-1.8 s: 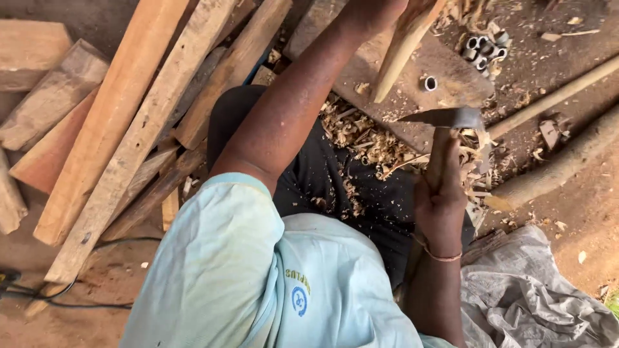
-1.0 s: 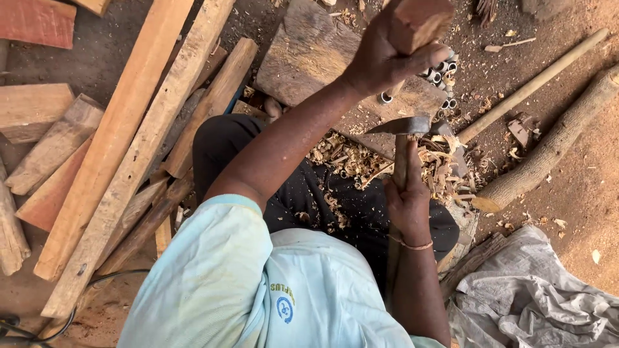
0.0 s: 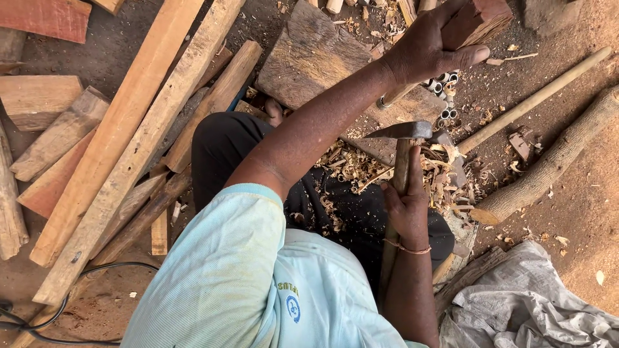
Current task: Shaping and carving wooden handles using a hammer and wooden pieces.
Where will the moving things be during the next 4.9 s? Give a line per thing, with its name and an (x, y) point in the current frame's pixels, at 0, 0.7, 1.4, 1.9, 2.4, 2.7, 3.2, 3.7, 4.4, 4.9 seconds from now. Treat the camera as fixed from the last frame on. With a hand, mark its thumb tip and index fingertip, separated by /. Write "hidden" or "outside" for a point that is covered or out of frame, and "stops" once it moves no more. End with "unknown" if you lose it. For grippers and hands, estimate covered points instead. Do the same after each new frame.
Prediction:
tapered wooden handle blank: (455, 41) (424, 23) (316, 85) (385, 68) (409, 63) (398, 63) (391, 77) (389, 86) stops
adze hammer with wooden handle: (402, 172) (402, 160) (415, 162) (411, 151) (417, 152) (412, 144) (538, 217) (504, 201) (536, 223) (545, 231)
left hand: (481, 65)/(484, 1) outside (284, 52)/(332, 61) (391, 79)/(405, 48) outside/(446, 10) (434, 2)/(431, 23) (442, 16)/(430, 33) (446, 27)/(433, 43) (452, 34)/(437, 48) (454, 36)/(434, 52)
right hand: (385, 185)/(417, 144) (387, 176)/(420, 134) (396, 175)/(437, 133) (393, 166)/(432, 124) (399, 168)/(437, 124) (397, 162)/(435, 124) (474, 215)/(616, 211) (469, 206)/(591, 191) (473, 222)/(590, 213) (485, 221)/(617, 210)

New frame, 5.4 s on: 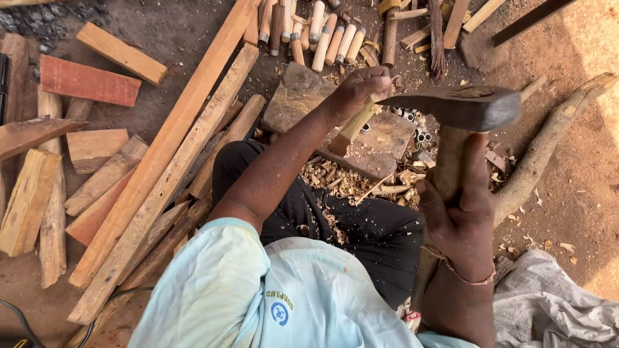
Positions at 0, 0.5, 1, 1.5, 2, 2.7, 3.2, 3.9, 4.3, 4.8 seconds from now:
adze hammer with wooden handle: (451, 166) (450, 178) (417, 170) (416, 161) (443, 182) (433, 167) (413, 159) (449, 177) (431, 167) (413, 156)
left hand: (385, 88)/(378, 99) (374, 86)/(367, 98) (378, 87)/(374, 99) (376, 84)/(375, 93) (377, 85)/(369, 94) (376, 82)/(372, 93) (368, 75)/(370, 72) (371, 80)/(375, 90) (373, 79)/(377, 89) (362, 73)/(367, 82)
right hand: (424, 184)/(480, 135) (420, 191)/(478, 148) (408, 189)/(454, 141) (400, 175)/(440, 133) (416, 193)/(479, 152) (407, 190)/(451, 139) (400, 175)/(440, 125) (416, 193)/(466, 149) (406, 184)/(451, 138) (397, 174)/(438, 121)

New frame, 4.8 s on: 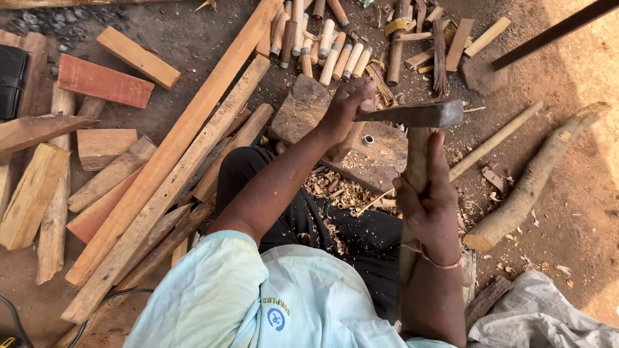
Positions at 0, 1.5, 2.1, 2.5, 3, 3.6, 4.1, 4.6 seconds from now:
tapered wooden handle blank: (349, 135) (353, 134) (357, 133) (356, 135) (358, 140) (357, 138) (363, 140) (366, 141)
adze hammer with wooden handle: (419, 166) (413, 167) (424, 167) (416, 168) (419, 172) (415, 169) (424, 172) (444, 181)
left hand: (371, 87)/(375, 96) (379, 89)/(376, 103) (377, 87)/(375, 98) (380, 94)/(389, 94) (383, 96)/(384, 110) (376, 91)/(380, 105) (384, 96)/(388, 108) (387, 98)/(388, 111)
right hand: (402, 183)/(445, 134) (400, 179)/(435, 136) (403, 188)/(441, 139) (407, 188)/(438, 139) (406, 187)/(442, 141) (405, 183)/(439, 141) (409, 191)/(444, 150) (419, 198)/(455, 151)

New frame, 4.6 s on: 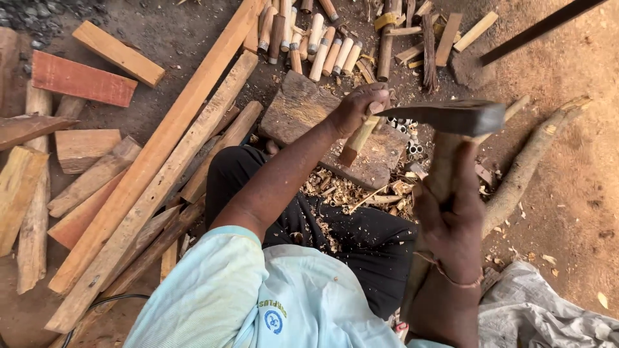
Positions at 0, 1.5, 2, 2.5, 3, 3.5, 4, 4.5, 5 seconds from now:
tapered wooden handle blank: (361, 134) (367, 141) (364, 143) (365, 142) (366, 144) (365, 145) (362, 148) (362, 149) (365, 144)
adze hammer with wooden handle: (444, 174) (472, 192) (490, 202) (496, 211) (519, 219) (456, 197) (429, 186) (433, 187) (458, 191)
left hand: (382, 89)/(383, 103) (394, 104)/(393, 119) (394, 117)/(394, 116) (393, 106)/(398, 114) (393, 106)/(394, 118) (395, 119)/(399, 118) (395, 97)/(389, 126) (396, 117)/(404, 121) (393, 117)/(403, 109)
right hand: (417, 192)/(456, 144) (433, 208)/(480, 158) (451, 214)/(519, 170) (459, 218)/(531, 178) (470, 219)/(554, 189) (443, 207)/(507, 174) (441, 213)/(500, 174) (430, 211)/(481, 168) (426, 206)/(472, 164)

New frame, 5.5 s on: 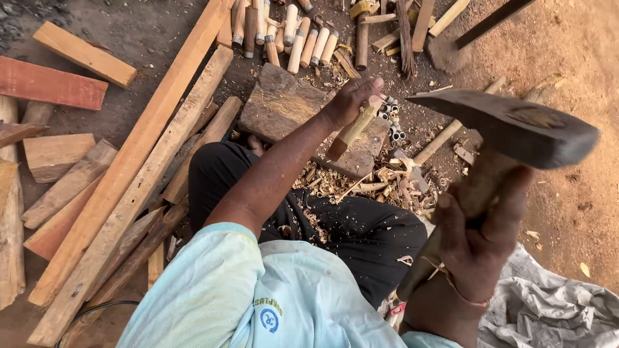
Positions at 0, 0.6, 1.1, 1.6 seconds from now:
adze hammer with wooden handle: (484, 189) (425, 164) (428, 157) (391, 177)
left hand: (374, 82)/(376, 103) (382, 83)/(381, 101) (375, 78)/(382, 75) (386, 113)/(374, 109)
right hand: (435, 196)/(496, 166) (429, 182)/(483, 142) (413, 176)/(455, 136) (382, 189)/(401, 150)

